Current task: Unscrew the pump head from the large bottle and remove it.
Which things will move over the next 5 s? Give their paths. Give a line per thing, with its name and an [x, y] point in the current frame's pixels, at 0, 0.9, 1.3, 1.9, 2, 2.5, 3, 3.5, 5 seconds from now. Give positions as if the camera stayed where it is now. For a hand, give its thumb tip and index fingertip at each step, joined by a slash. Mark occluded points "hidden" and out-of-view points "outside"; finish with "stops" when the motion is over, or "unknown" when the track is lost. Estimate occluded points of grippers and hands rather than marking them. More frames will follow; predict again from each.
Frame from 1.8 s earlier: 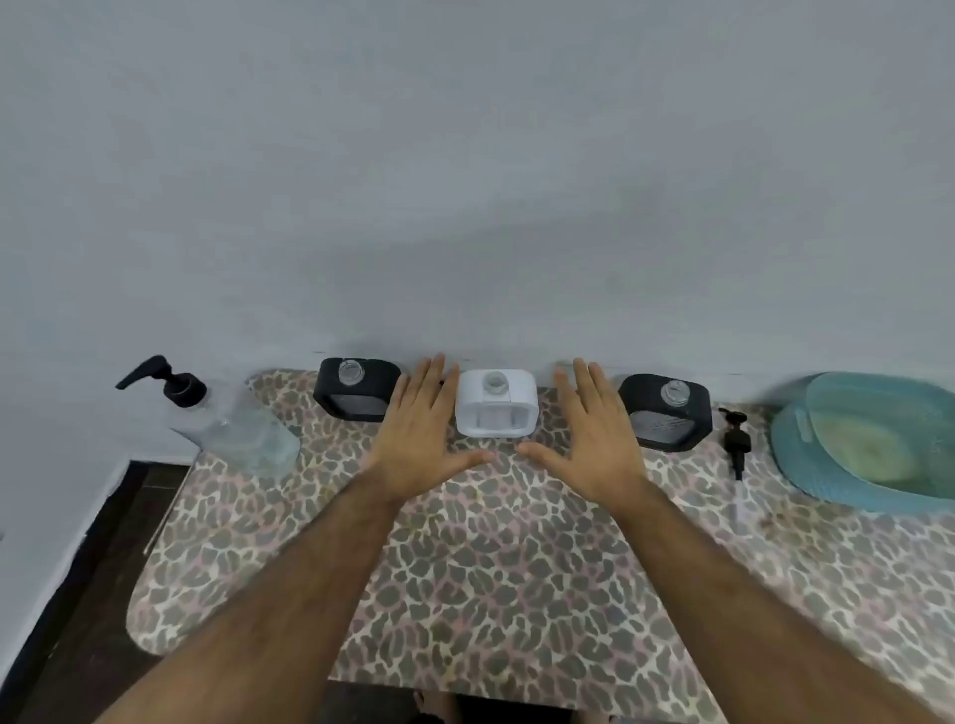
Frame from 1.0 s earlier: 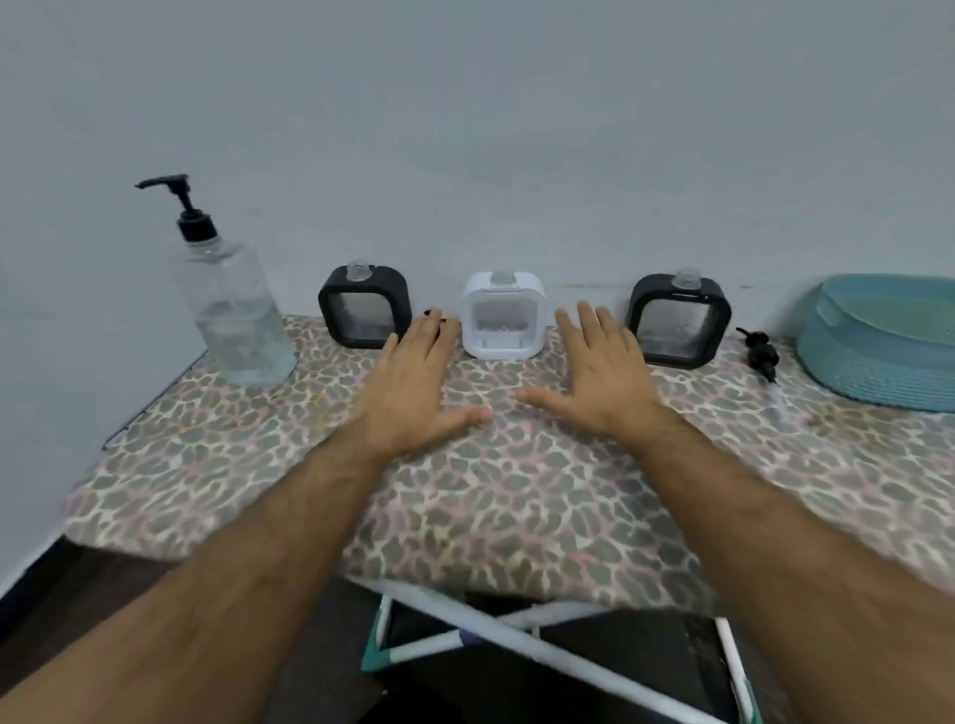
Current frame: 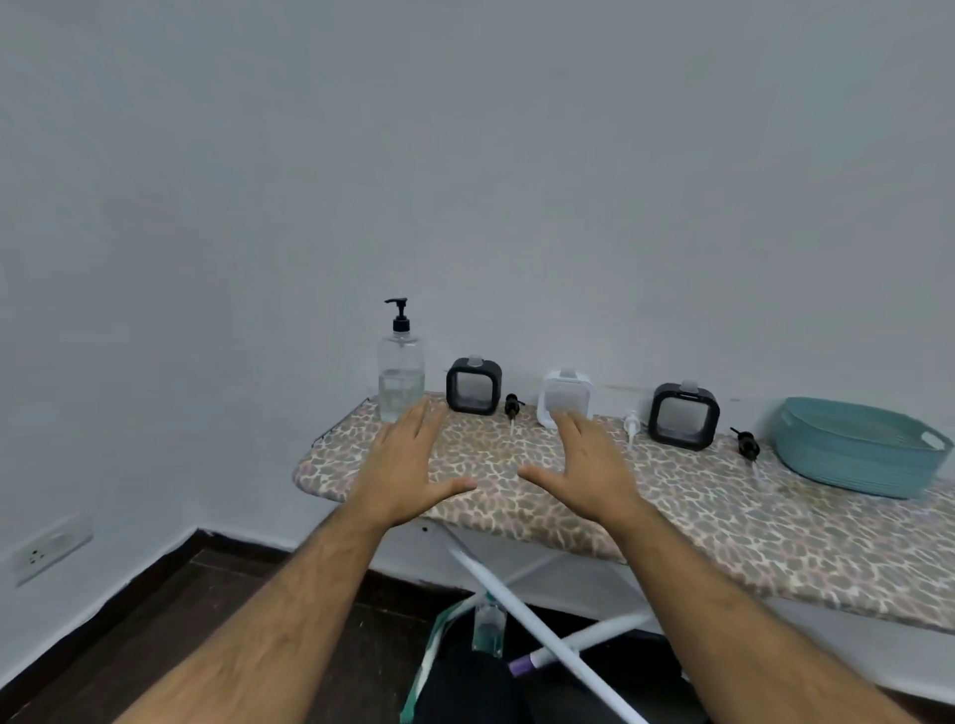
large clear bottle: [400, 376] [400, 376] [403, 382] [446, 423] [450, 428] [452, 434] [452, 434] [455, 442] [452, 434]
black pump head with long tube: [400, 316] [400, 316] [402, 320] [446, 350] [451, 354] stops
left hand: [478, 478]/[443, 398] [394, 377]/[368, 369] [400, 376]/[385, 368] [444, 420]/[428, 394] [449, 423]/[433, 397] [441, 370]/[423, 352] [462, 364]/[466, 353] [472, 362]/[453, 356] [449, 367]/[446, 351]
right hand: [517, 464]/[553, 409] [408, 401]/[433, 369] [406, 402]/[417, 377] [449, 452]/[457, 409] [452, 456]/[460, 414] [448, 408]/[473, 368] [432, 411]/[458, 370] [431, 412]/[462, 371] [432, 414]/[465, 373]

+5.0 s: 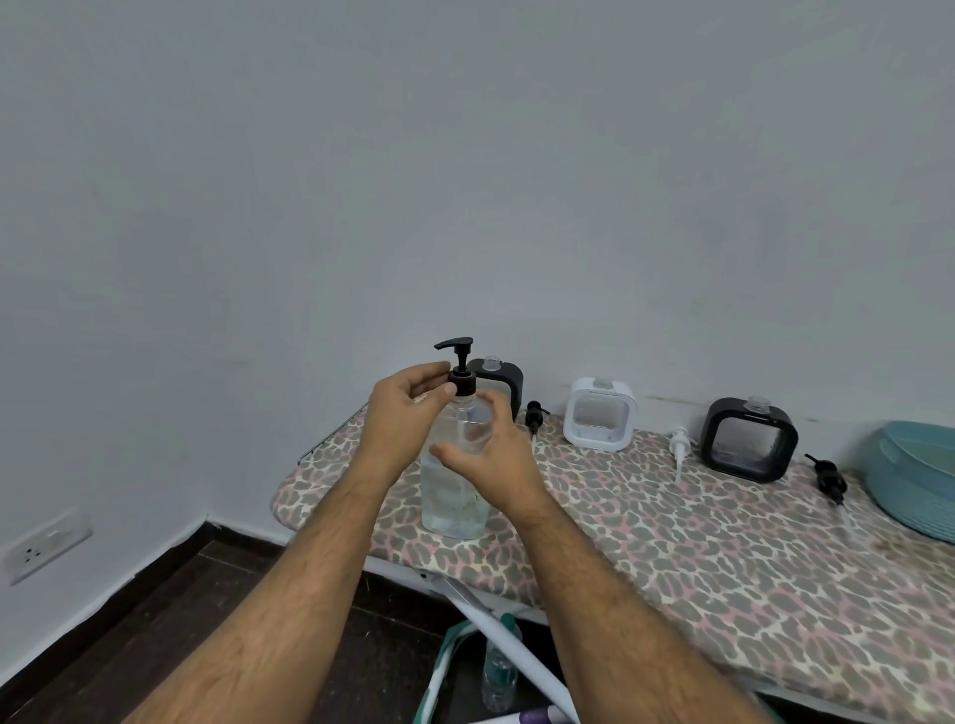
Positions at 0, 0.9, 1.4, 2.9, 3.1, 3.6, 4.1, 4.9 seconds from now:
black pump head with long tube: [461, 370] [460, 365] [461, 322] [438, 205] [406, 184] [320, 214] [360, 374] [378, 431]
left hand: [452, 386]/[449, 364] [478, 391]/[462, 364] [479, 350]/[467, 327] [455, 241]/[439, 203] [427, 218]/[412, 182] [338, 227]/[341, 228] [377, 384]/[365, 393] [390, 440]/[366, 450]

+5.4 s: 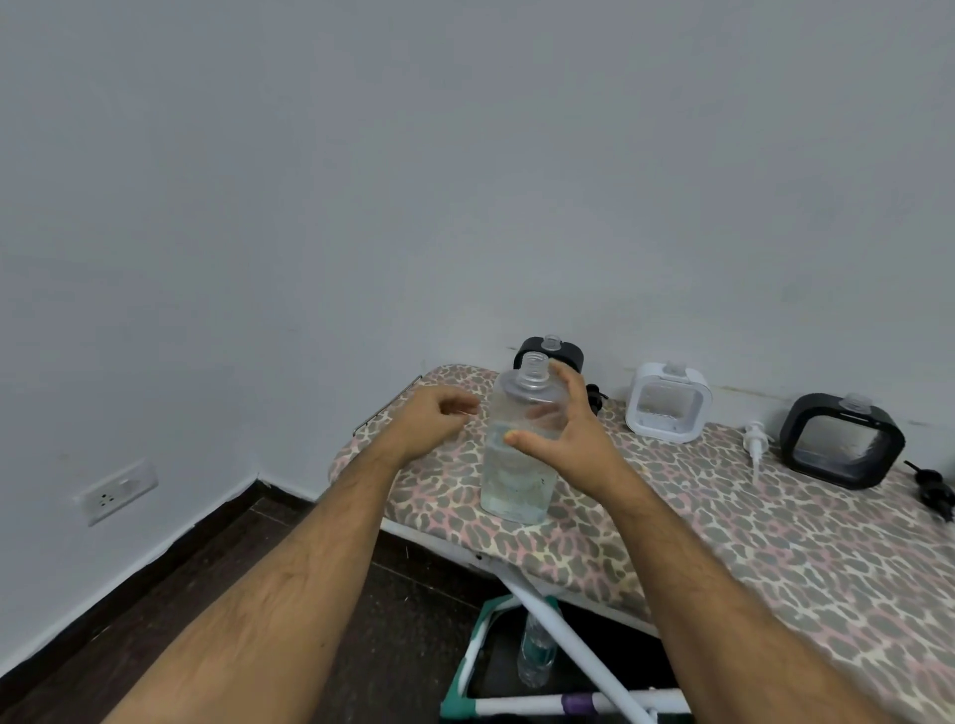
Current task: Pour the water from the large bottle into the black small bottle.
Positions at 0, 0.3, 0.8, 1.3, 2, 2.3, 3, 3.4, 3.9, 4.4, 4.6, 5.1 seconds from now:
large clear bottle: [524, 443] [523, 444] [474, 426] [465, 423] stops
small black square bottle: [551, 357] [551, 357] [551, 357] [551, 357] [551, 357] [551, 357] [552, 372] [590, 392] [628, 478] [627, 489] stops
left hand: [457, 426]/[480, 401] [502, 480]/[506, 420] [459, 458]/[456, 406] [456, 462]/[441, 414] [591, 436]/[555, 405] [571, 385]/[537, 370] [545, 353]/[517, 351] [586, 381]/[560, 363] [602, 462]/[578, 427] [600, 486]/[580, 437] [585, 484]/[569, 442] [487, 438]/[448, 412]
right hand: [505, 438]/[547, 360] [522, 485]/[540, 427] [476, 458]/[484, 414] [472, 453]/[482, 402] [593, 431]/[609, 407] [598, 404]/[614, 371] [572, 383]/[579, 349] [609, 409]/[624, 368] [645, 500]/[659, 445] [626, 499]/[659, 458] [618, 499]/[650, 461] [608, 506]/[641, 474]

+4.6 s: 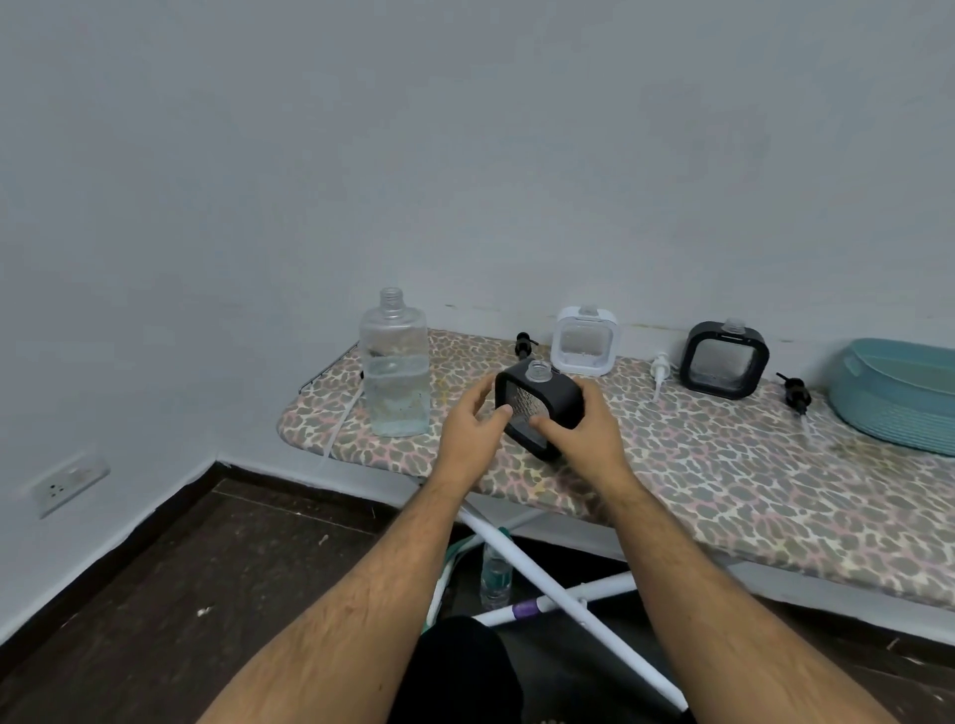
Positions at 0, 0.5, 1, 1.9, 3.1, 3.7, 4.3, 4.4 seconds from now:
large clear bottle: [395, 367] [396, 361] [397, 368] [435, 365] [463, 373] [462, 366] stops
left hand: [503, 408]/[490, 375] [412, 373]/[376, 354] [411, 377]/[384, 348] [456, 403]/[418, 359] [440, 398]/[463, 352] [429, 392]/[463, 347] stops
right hand: [531, 418]/[559, 385] [523, 424]/[551, 395] [525, 425]/[553, 392] [519, 436]/[551, 391] [535, 439]/[566, 400] stops

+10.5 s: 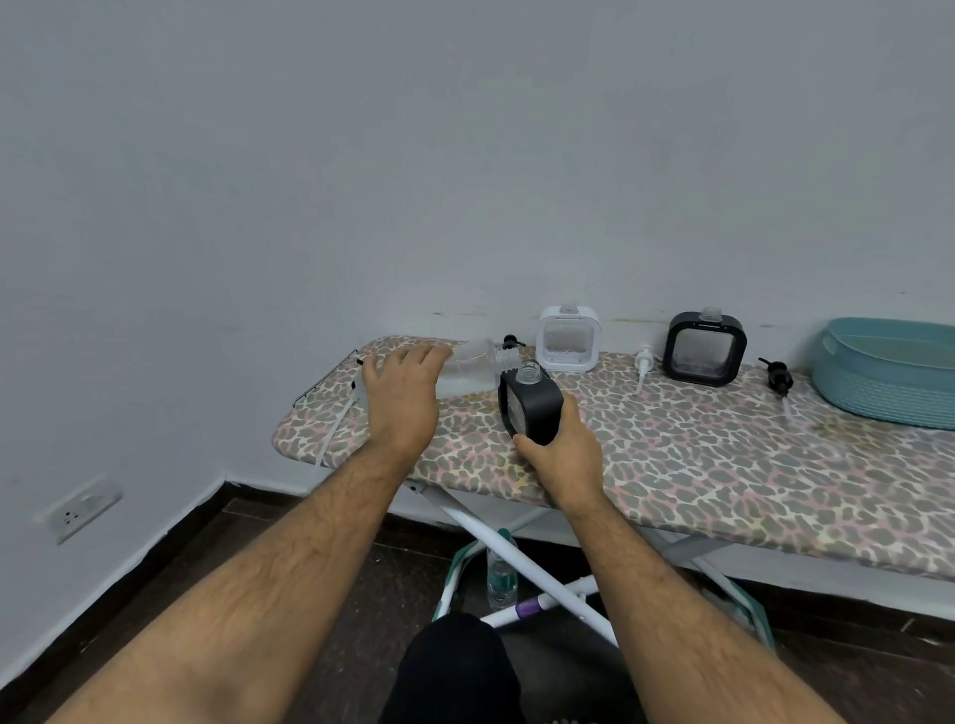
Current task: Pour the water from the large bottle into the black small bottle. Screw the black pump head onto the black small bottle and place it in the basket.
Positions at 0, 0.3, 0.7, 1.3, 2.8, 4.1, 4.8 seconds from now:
large clear bottle: [446, 373] [448, 377] [418, 350] [387, 369] stops
small black square bottle: [530, 405] [530, 404] [529, 403] [530, 402] [493, 410] [472, 412] [471, 411]
small black pump head: [512, 343] [512, 343] [512, 343] [512, 343] [512, 343] [505, 351] [510, 364]
left hand: [419, 400]/[444, 350] [432, 397]/[438, 352] [436, 380]/[403, 347] [415, 380]/[376, 355] [471, 415]/[457, 382] [469, 430]/[452, 393] [465, 432]/[450, 393]
right hand: [516, 439]/[545, 399] [513, 438]/[544, 399] [516, 436]/[547, 396] [519, 437]/[547, 400] [520, 429]/[521, 385] [502, 336]/[502, 338] [507, 363]/[504, 362]

